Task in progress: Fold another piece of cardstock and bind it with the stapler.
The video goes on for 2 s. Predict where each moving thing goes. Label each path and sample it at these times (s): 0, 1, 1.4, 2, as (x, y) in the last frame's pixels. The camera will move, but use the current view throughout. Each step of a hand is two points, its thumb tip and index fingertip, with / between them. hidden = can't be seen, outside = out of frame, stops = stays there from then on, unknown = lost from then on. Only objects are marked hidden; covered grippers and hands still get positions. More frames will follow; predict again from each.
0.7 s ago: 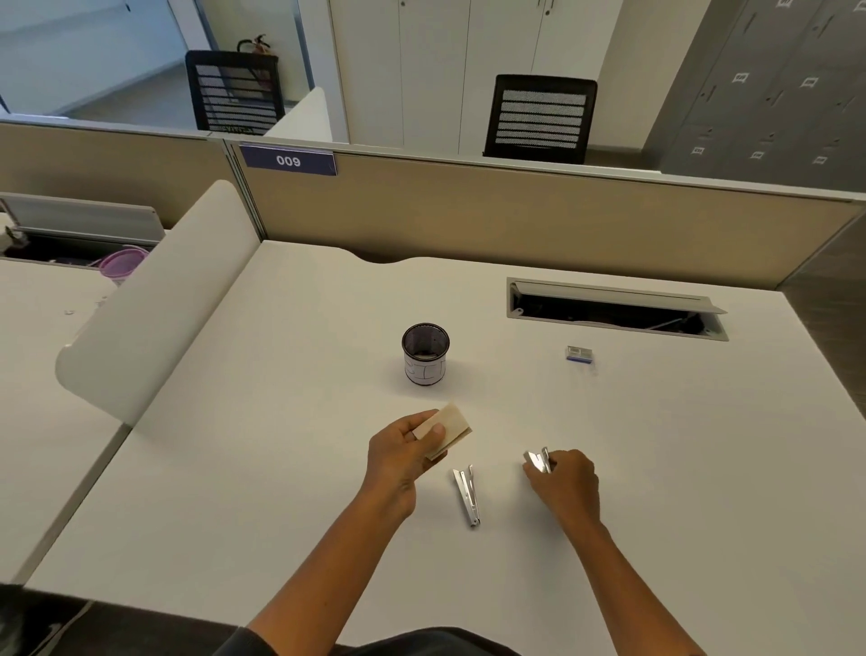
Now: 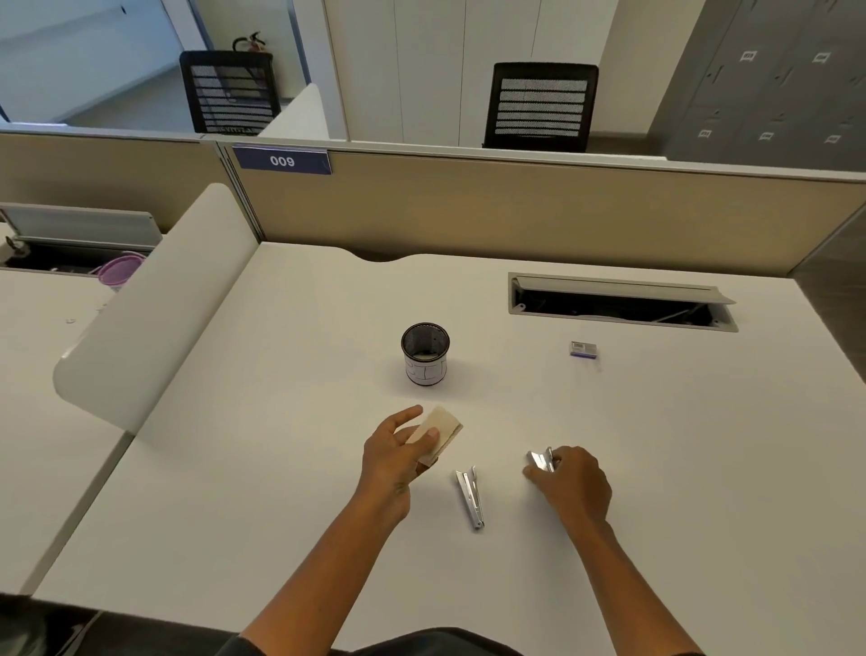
folded beige cardstock: (437, 431) (434, 370) (427, 326) (425, 344)
left hand: (437, 432)/(421, 410) (433, 363)/(422, 345) (418, 314)/(419, 309) (412, 343)/(415, 340)
right hand: (526, 467)/(550, 475) (447, 358)/(448, 354) (442, 317)/(441, 314) (437, 338)/(433, 338)

